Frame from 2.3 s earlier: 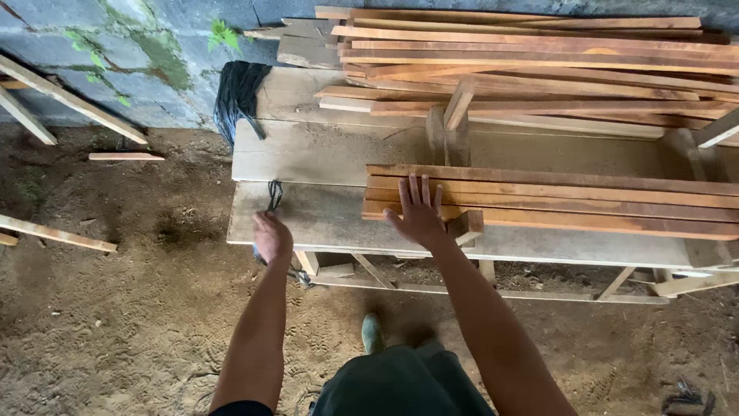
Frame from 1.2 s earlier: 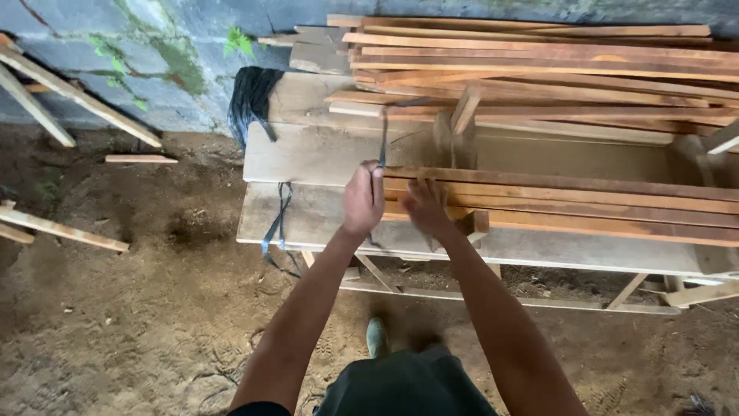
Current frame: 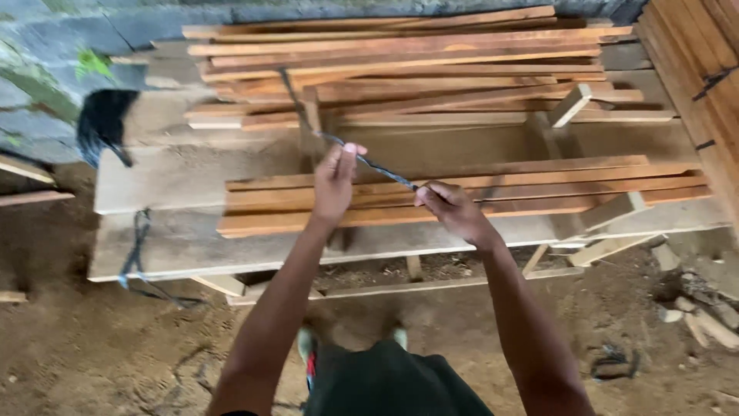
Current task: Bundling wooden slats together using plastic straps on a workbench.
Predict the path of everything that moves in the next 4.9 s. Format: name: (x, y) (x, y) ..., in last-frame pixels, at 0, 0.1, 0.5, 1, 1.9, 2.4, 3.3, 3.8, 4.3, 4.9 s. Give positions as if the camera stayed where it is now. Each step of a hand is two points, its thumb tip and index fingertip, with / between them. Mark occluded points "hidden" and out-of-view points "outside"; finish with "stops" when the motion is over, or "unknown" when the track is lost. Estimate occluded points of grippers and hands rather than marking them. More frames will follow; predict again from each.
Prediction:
black plastic strap: (379, 170) (388, 172) (423, 172) (415, 159) (416, 152) (413, 166) (405, 167) (402, 173) (408, 167) (404, 187)
left hand: (351, 148)/(365, 153) (359, 152)/(373, 157) (346, 152)/(353, 159) (403, 154)/(407, 158) (394, 183)/(383, 165) (400, 194)/(401, 185) (406, 237)/(402, 229) (398, 251)/(397, 242) (385, 236)/(391, 227) (381, 231)/(394, 221)
right hand: (423, 190)/(418, 207) (443, 196)/(443, 211) (497, 188)/(491, 194) (433, 163)/(431, 142) (405, 152)/(405, 148) (404, 165)/(406, 166) (410, 168)/(410, 175) (410, 164)/(410, 170) (399, 164)/(398, 166) (400, 165)/(393, 170)

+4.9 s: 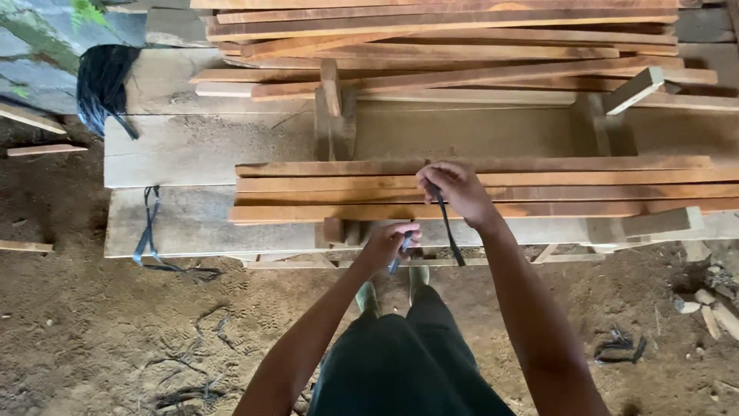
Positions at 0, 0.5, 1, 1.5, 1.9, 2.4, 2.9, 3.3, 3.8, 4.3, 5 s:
black plastic strap: (432, 192) (410, 199) (401, 169) (406, 167) (406, 160) (397, 165) (397, 163) (396, 164) (396, 165) (398, 164) (393, 158)
left hand: (401, 235)/(417, 224) (405, 233)/(412, 227) (396, 192)/(389, 188) (412, 159)/(397, 172) (410, 156)/(403, 164) (398, 143)/(388, 163) (397, 144)/(391, 157) (400, 140)/(397, 144) (397, 145)/(392, 160) (401, 145)/(391, 165) (399, 132)/(394, 151)
right hand: (430, 172)/(421, 175) (413, 168)/(408, 173) (413, 131)/(409, 139) (411, 135)/(405, 129) (410, 125)/(405, 123) (413, 125)/(404, 139) (414, 128)/(409, 129) (409, 141)/(404, 134) (411, 137)/(406, 134) (400, 132)/(397, 127) (404, 132)/(399, 129)

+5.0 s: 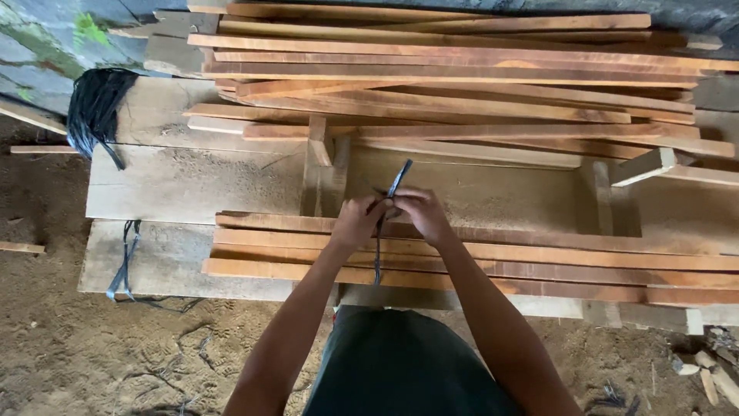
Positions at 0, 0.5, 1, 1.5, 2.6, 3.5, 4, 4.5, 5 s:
left hand: (387, 198)/(381, 218) (396, 219)/(395, 232) (387, 211)/(389, 222) (385, 196)/(381, 204) (369, 199)/(364, 199) (382, 185)/(371, 189) (379, 182)/(367, 187) (376, 182)/(372, 189) (383, 176)/(377, 199)
right hand: (392, 200)/(387, 196) (398, 187)/(398, 203) (399, 218)/(404, 217) (397, 211)/(388, 201) (391, 209)/(389, 205) (395, 212)/(389, 181) (385, 195)/(383, 187) (386, 180)/(385, 176) (380, 186)/(386, 177)

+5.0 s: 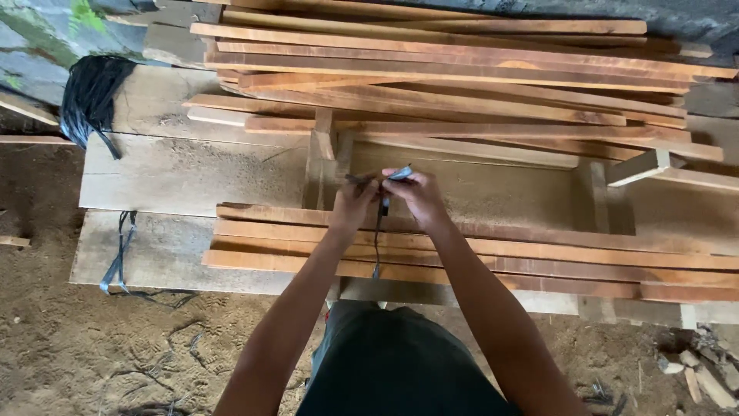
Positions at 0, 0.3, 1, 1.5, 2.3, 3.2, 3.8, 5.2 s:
black plastic strap: (379, 216) (378, 215) (380, 214) (379, 213) (379, 214) (377, 226) (369, 228) (380, 226)
left hand: (384, 170)/(377, 193) (366, 182)/(357, 203) (367, 188)/(359, 207) (364, 184)/(361, 192) (372, 201)/(366, 211) (354, 189)/(363, 208) (359, 233)/(368, 256) (372, 234)/(379, 250)
right hand: (381, 180)/(386, 171) (391, 177)/(393, 175) (395, 181)/(396, 184) (386, 188)/(385, 182) (391, 191)/(393, 196) (396, 167)/(396, 178) (390, 170)/(387, 176) (370, 176)/(372, 190)

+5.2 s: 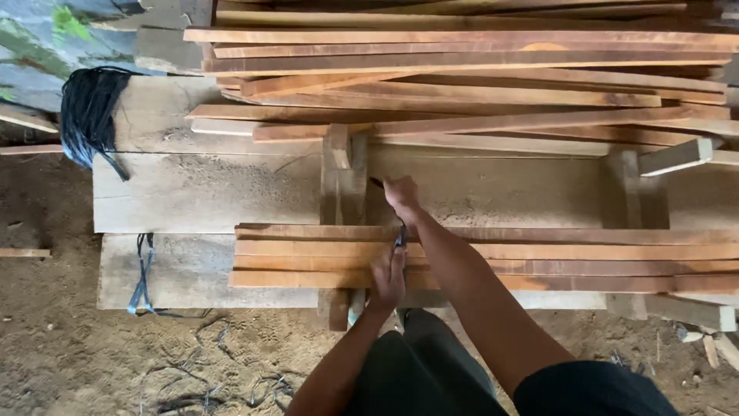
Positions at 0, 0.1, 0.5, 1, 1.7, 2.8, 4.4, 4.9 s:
left hand: (397, 250)/(405, 266) (401, 252)/(404, 271) (383, 231)/(388, 237) (394, 244)/(406, 254) (393, 236)/(405, 241) (386, 234)/(399, 254) (391, 236)/(405, 251) (384, 201)/(386, 209)
right hand: (386, 180)/(389, 194) (390, 180)/(392, 191) (397, 162)/(395, 177) (384, 173)/(390, 189) (398, 171)/(396, 181) (394, 176)/(393, 187) (397, 182)/(396, 193) (434, 185)/(429, 200)

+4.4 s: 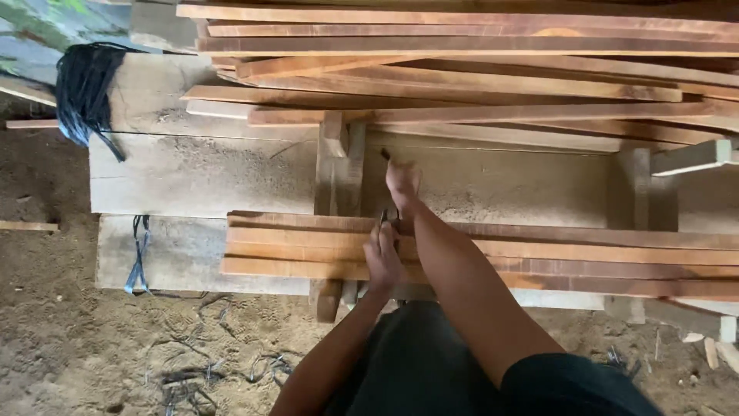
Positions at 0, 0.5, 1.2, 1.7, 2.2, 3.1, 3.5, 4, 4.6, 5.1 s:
left hand: (383, 225)/(398, 241) (379, 187)/(381, 195) (379, 179)/(382, 187) (386, 198)/(387, 209) (390, 196)/(392, 215) (394, 209)/(393, 206) (388, 212)/(388, 202) (391, 212)/(382, 201) (388, 217)/(373, 211) (381, 216)/(368, 208)
right hand: (395, 166)/(394, 178) (432, 172)/(427, 187) (406, 235)/(394, 212) (402, 235)/(393, 219) (426, 218)/(418, 222) (373, 169)/(373, 152) (388, 214)/(394, 200) (395, 221)/(394, 210) (391, 224)/(395, 213) (388, 217)/(392, 216)

